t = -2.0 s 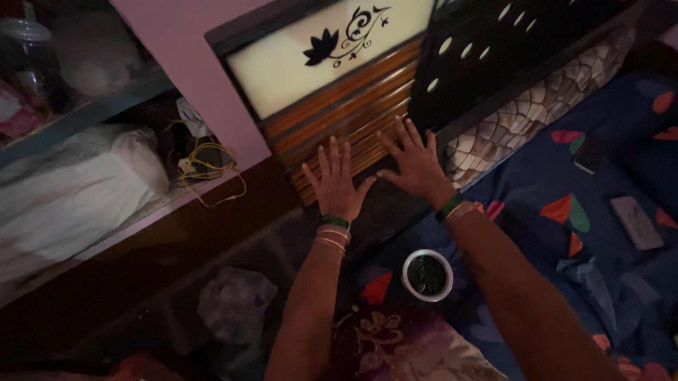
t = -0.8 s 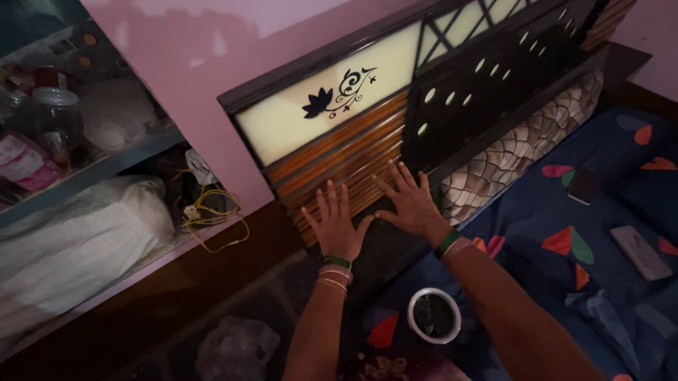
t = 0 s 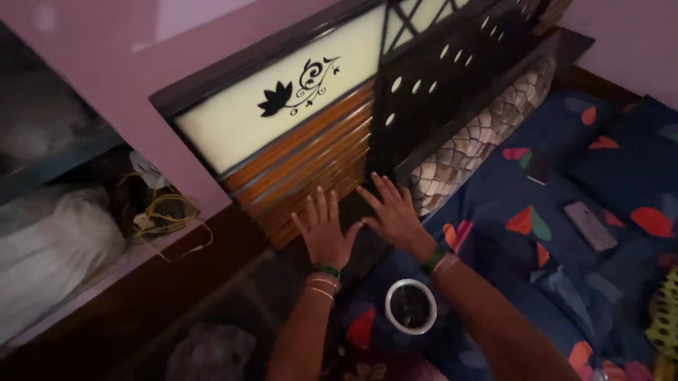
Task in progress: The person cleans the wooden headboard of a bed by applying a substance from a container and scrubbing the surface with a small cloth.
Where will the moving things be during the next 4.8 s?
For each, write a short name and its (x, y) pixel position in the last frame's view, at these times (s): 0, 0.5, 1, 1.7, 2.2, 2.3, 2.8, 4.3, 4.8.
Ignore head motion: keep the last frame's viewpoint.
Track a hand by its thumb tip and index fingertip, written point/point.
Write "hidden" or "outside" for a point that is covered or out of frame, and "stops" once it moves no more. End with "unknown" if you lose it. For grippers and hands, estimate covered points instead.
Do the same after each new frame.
small round metal bowl: (411, 307) (411, 307) (411, 307) (411, 307) (411, 307) (411, 307) (411, 307) (359, 238) (326, 225)
small dark cloth: (410, 307) (410, 307) (401, 294) (404, 289) (415, 290) (415, 292) hidden (353, 229) (329, 219)
left hand: (362, 222)/(331, 190) (379, 237)/(355, 205) (391, 264)/(376, 233) (404, 275)/(395, 259) (408, 272)/(411, 276) (412, 272)/(421, 281) (416, 278)/(405, 286) (345, 251)/(344, 260) (321, 240)/(310, 246)
right hand: (364, 221)/(359, 186) (398, 261)/(396, 248) (397, 310)/(392, 284) (402, 288)/(409, 281) (425, 277)/(413, 277) (423, 272)/(415, 273) (393, 292)/(404, 271) (345, 248)/(348, 225) (317, 201)/(323, 214)

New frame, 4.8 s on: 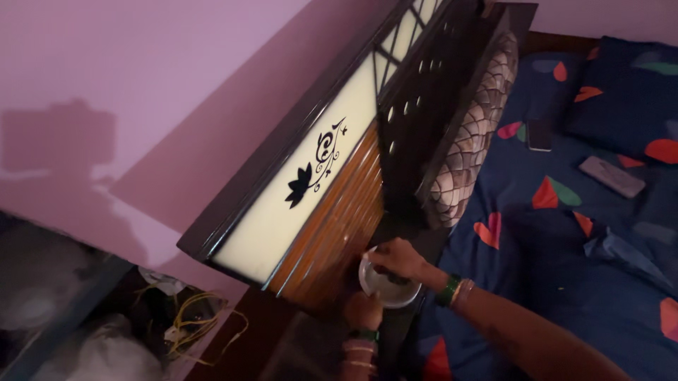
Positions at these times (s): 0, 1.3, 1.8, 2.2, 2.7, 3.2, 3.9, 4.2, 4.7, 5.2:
small round metal bowl: (389, 277) (454, 274) stops
small dark cloth: (390, 271) hidden (396, 220) (426, 87) (367, 73) (345, 86) (395, 35) (349, 77) (372, 58) (366, 52)
left hand: (379, 289)/(370, 298) (376, 254)/(383, 239) (384, 227)/(383, 218) (408, 212)/(368, 178) (404, 206)/(365, 177) (390, 207)/(354, 174) (366, 165)/(332, 126) (357, 162)/(322, 130) (358, 160)/(329, 126) (353, 169)/(336, 127)
right hand: (369, 257)/(379, 266) (365, 239)/(375, 250) (398, 231)/(387, 214) (441, 80)/(432, 71) (371, 66)/(361, 51) (338, 69)/(332, 74) (398, 30)/(389, 23) (360, 70)/(356, 58) (362, 54)/(373, 47) (366, 53)/(367, 48)

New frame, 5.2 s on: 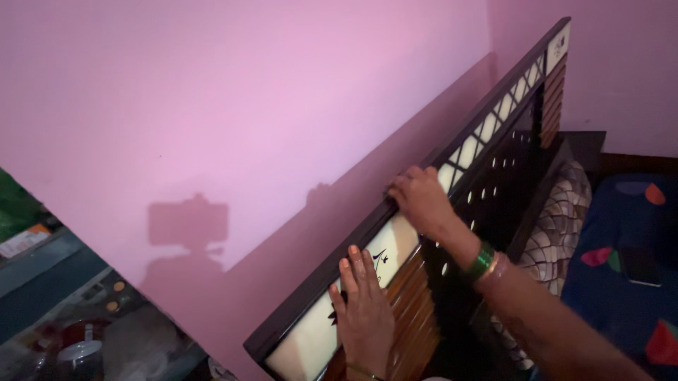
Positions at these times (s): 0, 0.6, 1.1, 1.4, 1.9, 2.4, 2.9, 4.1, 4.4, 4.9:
small dark cloth: (392, 192) (351, 238) (348, 245) (282, 310) (273, 336) (251, 355) (335, 284) (380, 277) (368, 309) (360, 337)
left hand: (379, 290)/(363, 254) (374, 305)/(343, 281) (381, 325)/(362, 295) (378, 330)/(363, 300) (372, 338)/(361, 312) (375, 338)/(367, 315) (347, 356)/(324, 319) (337, 305)/(300, 283) (339, 313)/(316, 287) (352, 337)/(323, 305)
right hand: (391, 193)/(393, 188) (352, 247)/(345, 241) (350, 249)/(341, 243) (304, 349)/(277, 330) (294, 349)/(280, 321) (280, 380)/(249, 368) (345, 304)/(340, 310) (398, 292)/(386, 274) (371, 321)/(359, 304) (365, 346)/(359, 335)

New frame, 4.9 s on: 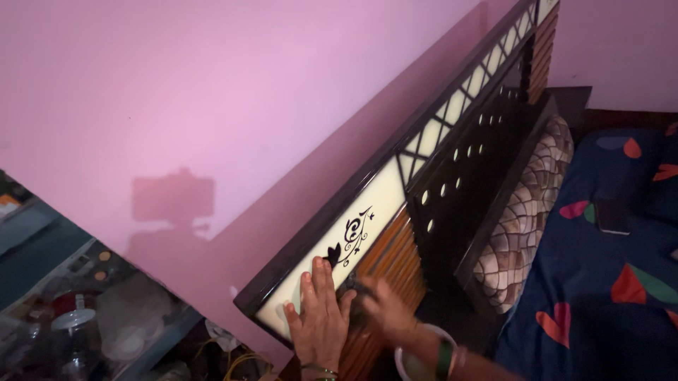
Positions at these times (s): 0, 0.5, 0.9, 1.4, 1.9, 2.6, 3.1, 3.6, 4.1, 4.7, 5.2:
small dark cloth: (358, 292) (346, 308) (412, 217) (373, 291) (374, 290) (345, 318) (377, 284) (362, 318) (355, 326) (389, 291) (419, 253)
left hand: (351, 291)/(322, 262) (351, 308)/(325, 274) (354, 309)/(326, 275) (356, 310)/(327, 276) (355, 309)/(326, 277) (346, 327)/(322, 287) (340, 341)/(329, 297) (337, 351)/(331, 303) (340, 345)/(327, 296) (353, 334)/(331, 293) (358, 331)/(333, 291)
right hand: (362, 301)/(357, 291) (353, 315)/(345, 297) (409, 226)/(418, 214) (373, 298)/(371, 283) (375, 291)/(374, 280) (347, 315)/(351, 307) (377, 283)/(381, 278) (365, 316)/(367, 308) (359, 334)/(360, 314) (384, 292)/(388, 278) (416, 251)/(423, 245)

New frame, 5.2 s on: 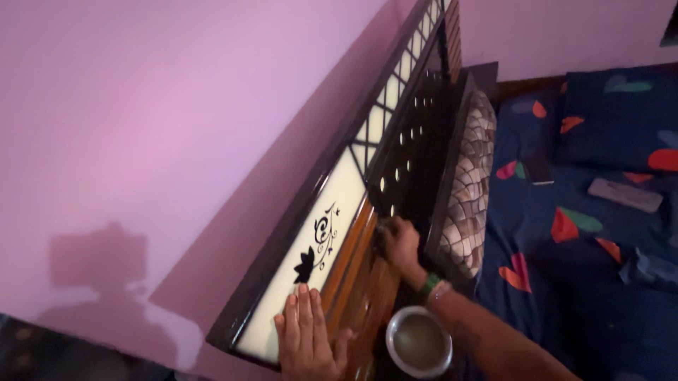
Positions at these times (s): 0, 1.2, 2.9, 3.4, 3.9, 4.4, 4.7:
small dark cloth: (385, 233) (382, 248) (342, 285) (363, 227) (351, 253) (344, 298) (339, 332)
left hand: (345, 326)/(308, 291) (344, 322)/(307, 287) (337, 332)/(305, 290) (341, 330)/(306, 290) (328, 346)/(303, 298) (320, 352)/(301, 304) outside/(305, 314)
right hand: (381, 232)/(387, 224) (388, 250)/(386, 240) (349, 303)/(345, 281) (364, 237)/(361, 212) (353, 267)/(351, 244) outside/(318, 366) (337, 344)/(336, 327)

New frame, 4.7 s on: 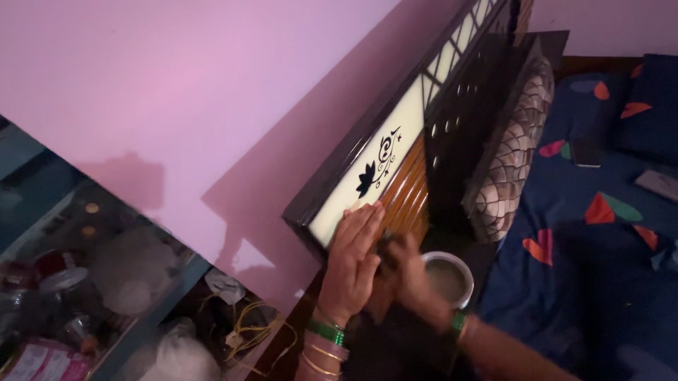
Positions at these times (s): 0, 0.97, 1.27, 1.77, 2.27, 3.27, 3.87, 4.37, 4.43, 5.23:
small dark cloth: (386, 249) (394, 214) (373, 264) (402, 223) (436, 188) (401, 260) (434, 198) (440, 172) (440, 158) (444, 147)
left hand: (376, 250)/(382, 205) (363, 256)/(378, 207) (365, 248)/(375, 202) (381, 231)/(390, 198) (398, 230)/(390, 195) (388, 225)/(388, 195) (386, 230)/(390, 201) (391, 230)/(388, 202) stops
right hand: (382, 259)/(383, 244) (389, 226)/(395, 206) (378, 280)/(376, 239) (415, 222)/(407, 216) (434, 197)/(446, 176) (402, 278)/(394, 259) (431, 205)/(437, 191) (438, 178)/(443, 170) (438, 170)/(445, 160) (440, 160)/(449, 151)

